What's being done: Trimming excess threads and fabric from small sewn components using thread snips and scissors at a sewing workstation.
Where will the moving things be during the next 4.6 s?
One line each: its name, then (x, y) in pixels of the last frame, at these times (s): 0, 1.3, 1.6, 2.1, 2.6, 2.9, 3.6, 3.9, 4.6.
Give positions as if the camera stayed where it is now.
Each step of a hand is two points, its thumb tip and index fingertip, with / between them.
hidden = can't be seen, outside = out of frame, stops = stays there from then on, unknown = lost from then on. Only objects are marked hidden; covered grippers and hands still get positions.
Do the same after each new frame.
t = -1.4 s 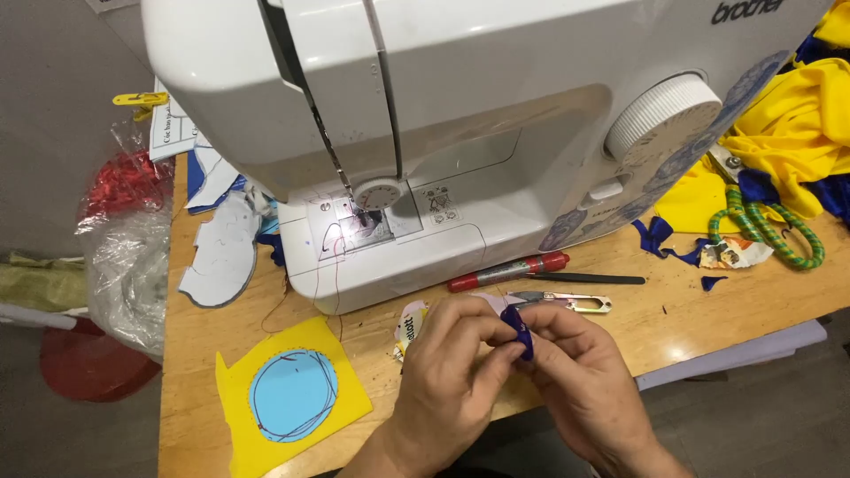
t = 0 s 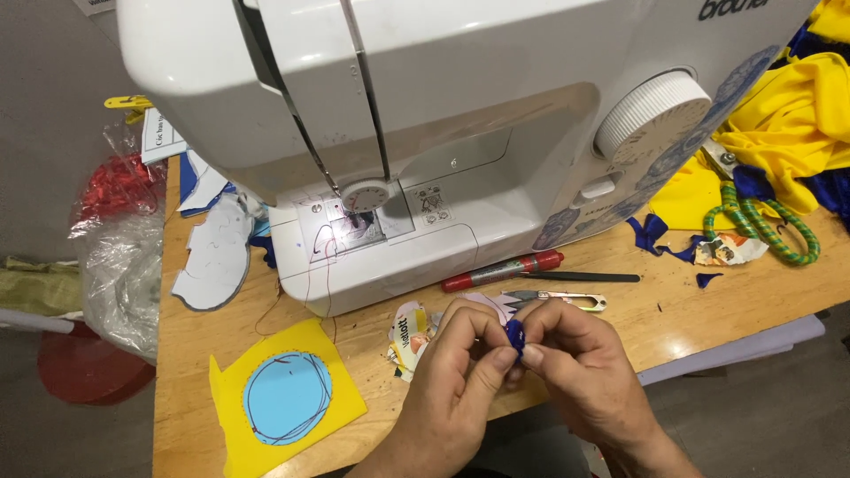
small dark blue sewn fabric piece: (515, 335) (519, 343) (519, 337) (517, 343) (511, 343) (519, 343) (525, 362) (526, 369) (521, 348)
left hand: (510, 346)/(506, 357) (508, 343)/(506, 354) (502, 341)/(505, 338) (504, 345)/(498, 338) (503, 349)/(502, 348) (507, 350)/(501, 343) (522, 373)/(508, 361) (520, 377)/(506, 366) (508, 352)/(493, 356)
right hand: (524, 350)/(530, 351) (531, 358)/(531, 355) (526, 349)/(529, 348) (540, 345)/(536, 327) (522, 352)/(544, 318) (531, 343)/(544, 319) (527, 355)/(528, 352) (531, 366)/(526, 369) (525, 353)/(543, 348)

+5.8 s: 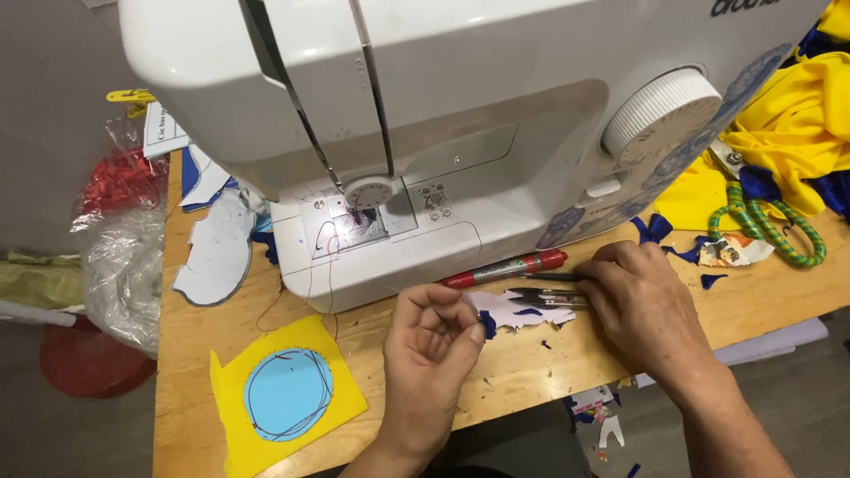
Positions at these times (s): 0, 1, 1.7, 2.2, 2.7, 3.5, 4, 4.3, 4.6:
small dark blue sewn fabric piece: (486, 324) (495, 336) (502, 344) (500, 344) (499, 337) (514, 334) (450, 334) (386, 336) (394, 346)
long black tweezers: (568, 276) (606, 356) (647, 369) (634, 357) (540, 373) (639, 368) (527, 326) (425, 329) hidden
left hand: (481, 331)/(459, 303) (483, 349)/(458, 317) (486, 352)/(464, 337) (488, 347)/(461, 329) (496, 352)/(475, 345) (509, 337)/(502, 328) (459, 347)/(445, 336) (398, 344)/(384, 352) (393, 357)/(384, 360)
right hand: (583, 284)/(577, 270) (567, 365)/(562, 342) (589, 375)/(583, 356) (595, 362)/(583, 347) (566, 417)/(548, 388) (582, 356)/(581, 346) (560, 335)/(522, 280) (492, 351)/(477, 317) (409, 357)/(401, 347)

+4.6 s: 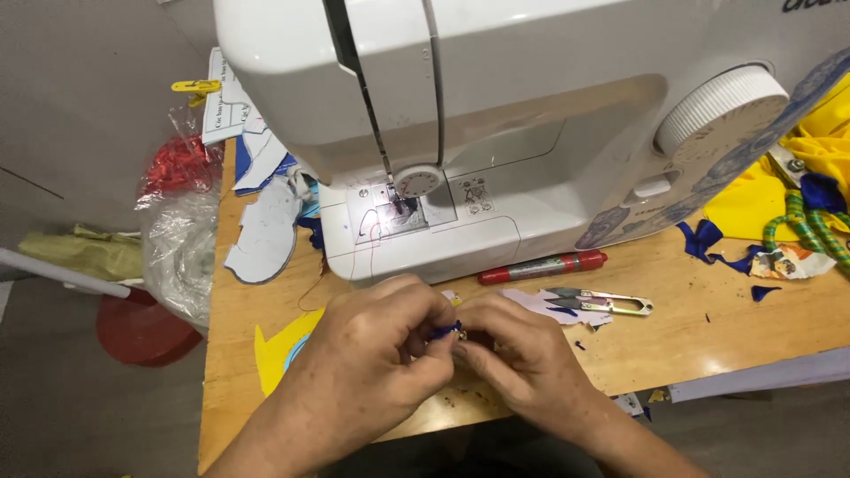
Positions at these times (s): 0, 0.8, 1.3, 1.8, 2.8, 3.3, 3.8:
small dark blue sewn fabric piece: (445, 331) (459, 329) (475, 332) (479, 337) (453, 298) (467, 309) (473, 303)
long black tweezers: hidden hidden hidden hidden (490, 305) (498, 326) (500, 328)
left hand: (445, 340)/(437, 342) (454, 337)/(446, 316) (463, 335)/(467, 331) (466, 338)/(469, 330) (435, 303)/(442, 297) (437, 318)/(466, 306) (468, 324)/(463, 317)
right hand: (458, 343)/(449, 333) (483, 319)/(475, 322) (496, 328)/(484, 321) (501, 328)/(493, 324) (503, 327)/(495, 298) (508, 343)/(495, 327) (509, 345)/(487, 325)

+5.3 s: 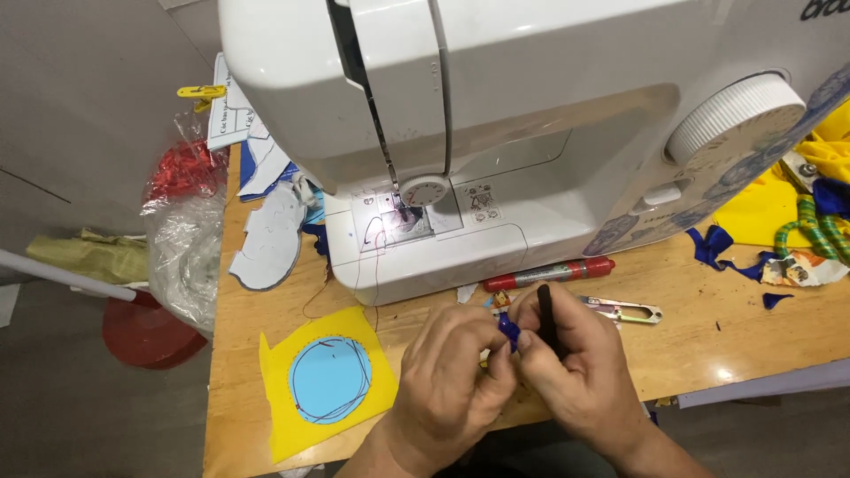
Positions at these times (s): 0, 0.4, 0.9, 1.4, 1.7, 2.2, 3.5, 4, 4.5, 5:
small dark blue sewn fabric piece: (509, 329) (484, 324) (495, 337) (494, 323) (475, 317) (479, 316) (484, 316) (501, 314) stops
long black tweezers: (547, 323) (524, 346) (518, 353) hidden hidden hidden hidden hidden hidden hidden
left hand: (503, 347)/(497, 348) (477, 333)/(472, 326) (488, 343)/(481, 338) (507, 352)/(502, 345) (473, 328)/(483, 301) (485, 318)/(479, 310) (481, 331)/(478, 312) (492, 324)/(492, 318) (481, 329)/(484, 323) (479, 329)/(478, 323)
right hand: (520, 335)/(531, 344) (542, 367)/(500, 315) (537, 376)/(506, 328) (520, 355)/(506, 324) (498, 341)/(486, 314) (489, 328)/(487, 310) (508, 312)/(499, 309) (522, 309)/(512, 309) (513, 315)/(510, 313) (515, 315)/(511, 311)

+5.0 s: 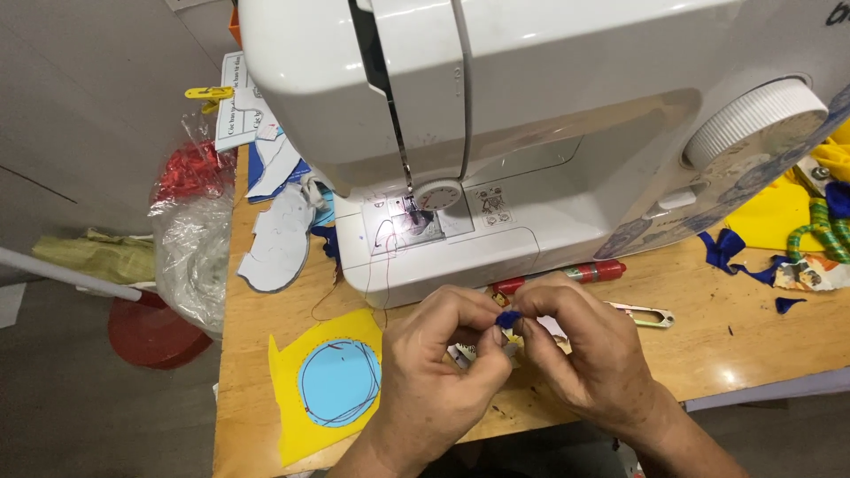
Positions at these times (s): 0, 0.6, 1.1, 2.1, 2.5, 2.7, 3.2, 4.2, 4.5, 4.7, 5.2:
small dark blue sewn fabric piece: (507, 320) (512, 318) (502, 319) (447, 311) (473, 325) (489, 319) (459, 323) (483, 310) (496, 324) (503, 327) (495, 308)
long black tweezers: hidden hidden hidden (479, 354) (507, 373) (518, 374) (502, 372) (515, 358) (526, 372) (532, 374) (525, 360)
left hand: (491, 333)/(491, 327) (509, 331)/(510, 321) (492, 334)/(490, 325) (458, 320)/(462, 324) (493, 337)/(484, 362) (514, 349)/(527, 342) (476, 331)/(510, 358) (483, 311)/(491, 308) (510, 334)/(508, 328) (520, 343)/(522, 343) (509, 321)/(506, 326)
right hand: (527, 319)/(523, 314) (522, 321)/(520, 318) (518, 341)/(502, 306) (492, 367)/(484, 376) (521, 394)/(506, 396) (528, 386)/(519, 406) (517, 392)/(511, 403) (534, 384)/(515, 383) (542, 400)/(524, 388) (546, 398)/(531, 403) (539, 384)/(518, 384)

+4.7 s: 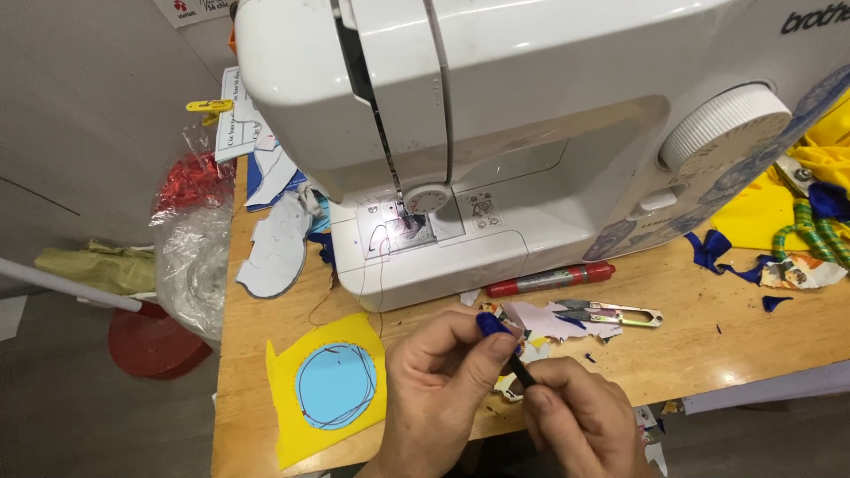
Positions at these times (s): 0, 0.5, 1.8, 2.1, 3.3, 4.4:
small dark blue sewn fabric piece: (491, 325) (485, 308) (460, 288) (465, 289) (496, 340) (501, 326)
long black tweezers: (522, 373) (515, 359) (516, 349) (514, 351) (547, 368) (538, 369)
left hand: (507, 340)/(510, 341) (497, 320)/(495, 325) (455, 291)/(461, 289) (461, 294)/(468, 293) (517, 351)/(514, 350) (532, 344)/(510, 344)
right hand: (536, 395)/(522, 401) (528, 382)/(509, 383) (538, 381)/(526, 390) (538, 383)/(523, 388) (574, 383)/(553, 390) (550, 388)/(534, 382)

